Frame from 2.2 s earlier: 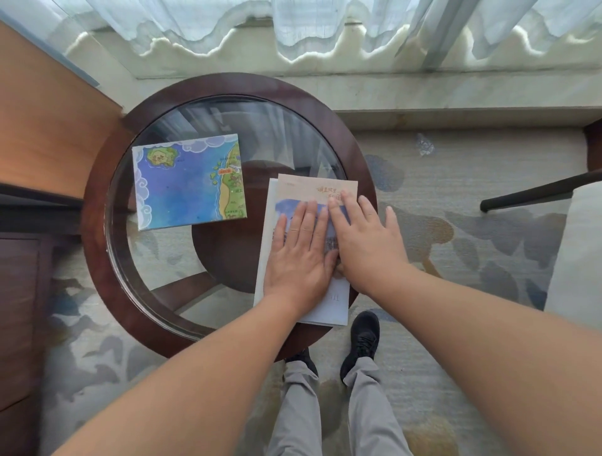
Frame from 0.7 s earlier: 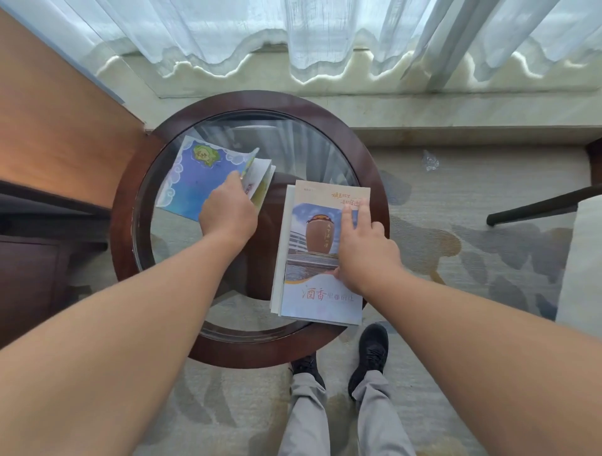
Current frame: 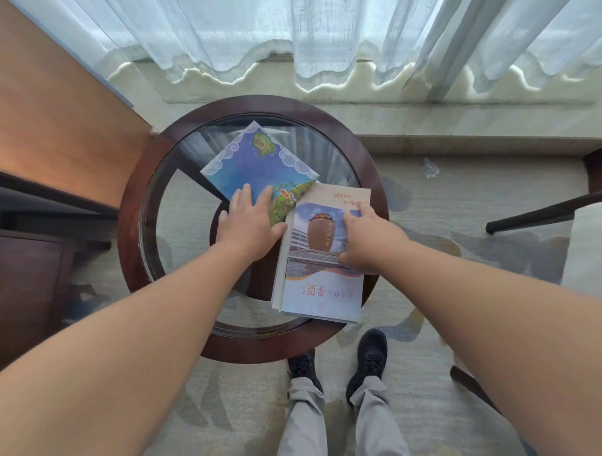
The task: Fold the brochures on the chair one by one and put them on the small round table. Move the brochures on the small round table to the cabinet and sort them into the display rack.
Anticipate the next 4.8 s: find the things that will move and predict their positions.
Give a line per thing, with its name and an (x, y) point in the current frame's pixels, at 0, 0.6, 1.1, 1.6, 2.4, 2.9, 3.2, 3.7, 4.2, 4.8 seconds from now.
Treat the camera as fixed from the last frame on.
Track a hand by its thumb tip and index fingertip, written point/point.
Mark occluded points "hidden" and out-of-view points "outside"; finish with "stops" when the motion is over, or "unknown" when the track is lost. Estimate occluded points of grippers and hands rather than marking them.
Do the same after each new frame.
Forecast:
blue sea-and-island map brochure: (261, 172) (229, 167) (233, 166) (242, 154) (325, 247) (310, 248) (146, 312) hidden hidden hidden
stack of brochures with wine jar cover: (323, 252) (323, 252) (323, 252) (323, 252) (324, 269) (315, 266) (187, 324) hidden hidden hidden
left hand: (283, 221)/(267, 184) (236, 189)/(195, 177) (246, 187)/(200, 187) (219, 189)/(214, 173) (312, 233)/(287, 242) (295, 244)/(282, 232) (129, 300)/(115, 277) unknown
right hand: (347, 249)/(348, 213) (335, 255)/(349, 204) (329, 258)/(348, 203) (334, 234)/(344, 210) (347, 241)/(363, 231) (324, 232)/(333, 232) (193, 255)/(210, 275) unknown

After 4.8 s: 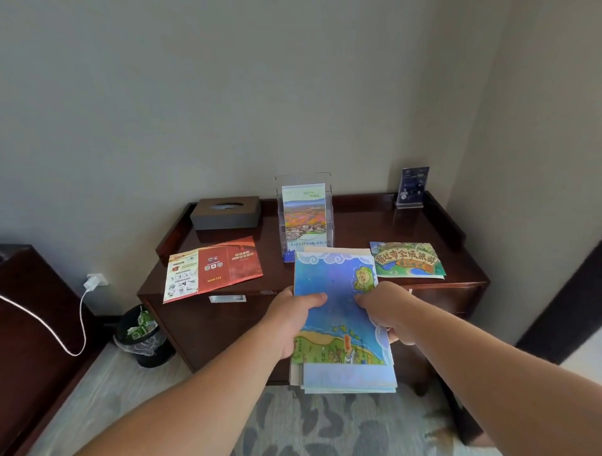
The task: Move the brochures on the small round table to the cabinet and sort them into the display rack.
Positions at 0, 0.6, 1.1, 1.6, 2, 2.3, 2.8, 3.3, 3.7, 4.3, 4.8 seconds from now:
blue sea-and-island map brochure: (337, 307) (337, 280) (354, 283) (357, 280) (373, 272) (371, 268) (369, 257) (368, 255) stops
stack of brochures with wine jar cover: (342, 324) (339, 290) (358, 291) (361, 287) (376, 279) (373, 274) (370, 262) (369, 259) stops
left hand: (327, 293)/(322, 288) (330, 270)/(328, 267) (341, 273)/(339, 274) (343, 270)/(342, 271) (359, 264)/(357, 264) (358, 261)/(353, 262) (358, 253)/(341, 249) (359, 251)/(345, 243) (331, 255)/(322, 258) (302, 242)/(295, 247) (310, 246)/(307, 251)
right hand: (359, 298)/(360, 303) (353, 275)/(355, 278) (377, 278)/(371, 281) (368, 274)/(372, 273) (384, 267)/(388, 272) (385, 263)/(383, 266) (381, 259)/(389, 256) (380, 258)/(387, 253) (363, 241)/(368, 232) (322, 234)/(330, 235) (330, 236)/(339, 230)

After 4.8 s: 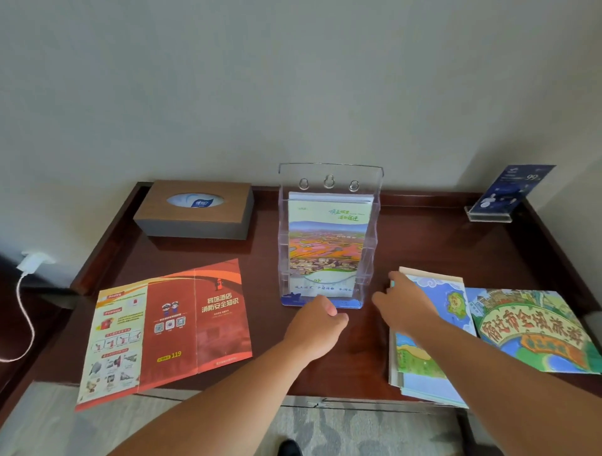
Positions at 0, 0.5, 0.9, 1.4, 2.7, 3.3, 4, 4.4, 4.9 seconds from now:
blue sea-and-island map brochure: (435, 322) (436, 327) (436, 328) (439, 317) (495, 321) (478, 341) (482, 339) (474, 337) (482, 334)
green cartoon tourist map with large lettering: (531, 329) (531, 329) (531, 329) (531, 329) (554, 275) (480, 278) (462, 281) (458, 276) (444, 269)
left hand: (342, 313)/(335, 314) (411, 334)/(393, 321) (411, 330)/(398, 325) (405, 307)/(407, 308) (456, 307)/(471, 298) (443, 313)/(448, 302) (411, 292)/(410, 290) (414, 303)/(419, 304) (403, 300)/(411, 294)
right hand: (377, 293)/(389, 273) (470, 333)/(469, 312) (472, 349)/(465, 331) (485, 345)/(482, 339) outside (520, 290)/(506, 301) (522, 304)/(520, 313) (521, 301)/(525, 299) (531, 312)/(544, 322)

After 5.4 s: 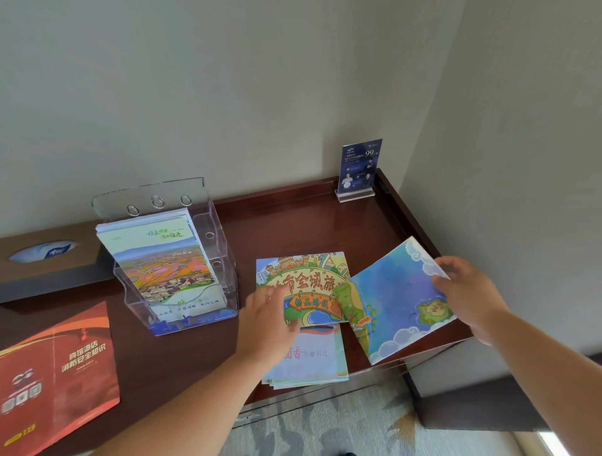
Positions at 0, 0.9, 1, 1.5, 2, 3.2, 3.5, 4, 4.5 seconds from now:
blue sea-and-island map brochure: (395, 300) (399, 295) (386, 295) (347, 297) (338, 313) hidden hidden hidden hidden
green cartoon tourist map with large lettering: (304, 289) (300, 278) (303, 279) (313, 282) (314, 288) (322, 317) (316, 319) (315, 320) (320, 320)
left hand: (298, 314)/(287, 283) (297, 292)/(304, 279) (296, 296)/(305, 280) (306, 303)/(314, 285) (313, 314)/(318, 295) (303, 307)/(286, 270) (332, 310)/(317, 276) (368, 326)/(351, 286) (315, 333)/(294, 294)
right hand: (433, 275)/(428, 267) (435, 275)/(438, 272) (420, 276)/(422, 272) (375, 277)/(373, 267) (361, 282)/(353, 276) (344, 305)/(343, 311) (344, 305)/(344, 312) (344, 321)/(354, 306) (357, 300)/(349, 313)

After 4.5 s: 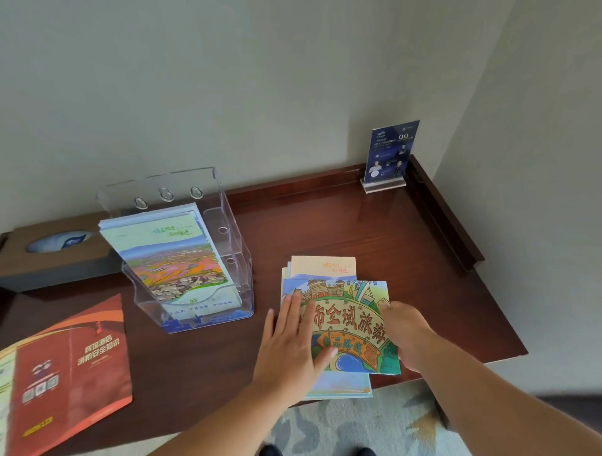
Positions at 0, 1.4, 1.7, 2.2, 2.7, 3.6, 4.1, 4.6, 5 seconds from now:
green cartoon tourist map with large lettering: (340, 325) (137, 247) (160, 266) (173, 286) stops
red fire safety trifold brochure: (52, 378) (52, 378) (52, 378) (52, 378) (52, 378) (91, 376) (86, 364) (102, 349) (107, 343)
left hand: (335, 343)/(313, 297) (81, 234)/(81, 229) (103, 253)/(109, 255) (119, 262)/(121, 265) (67, 324)/(66, 322) (54, 387)/(25, 369) (48, 369)/(40, 357) (7, 356)/(12, 349) (16, 355)/(17, 345)
right hand: (383, 306)/(374, 320) (169, 181)/(161, 186) (181, 215)/(182, 212) (206, 237)/(206, 226) (99, 299)/(91, 286) (98, 344)/(114, 344) (88, 343)/(81, 332) (56, 353)/(47, 343) (74, 341)/(64, 334)

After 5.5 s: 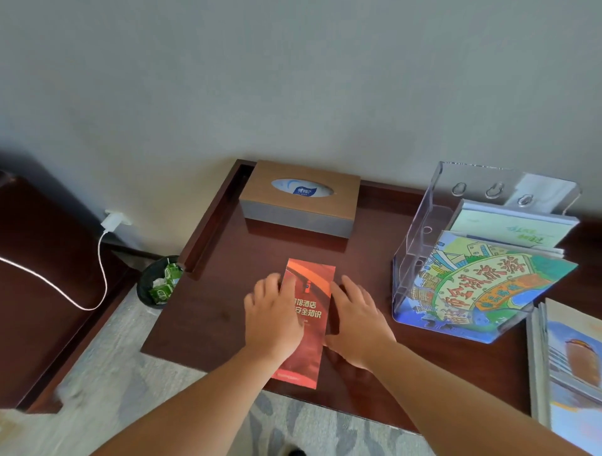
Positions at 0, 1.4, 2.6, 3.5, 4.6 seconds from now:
red fire safety trifold brochure: (303, 322) (301, 320) (536, 242) (492, 287) (492, 287)
left hand: (298, 310)/(292, 275) (302, 315)/(303, 297) (493, 222)/(488, 230) (457, 252)/(455, 262) (459, 275)/(455, 283)
right hand: (316, 332)/(331, 275) (315, 326)/(326, 276) (553, 249)/(549, 252) (525, 280)/(519, 286) (552, 299)/(550, 304)

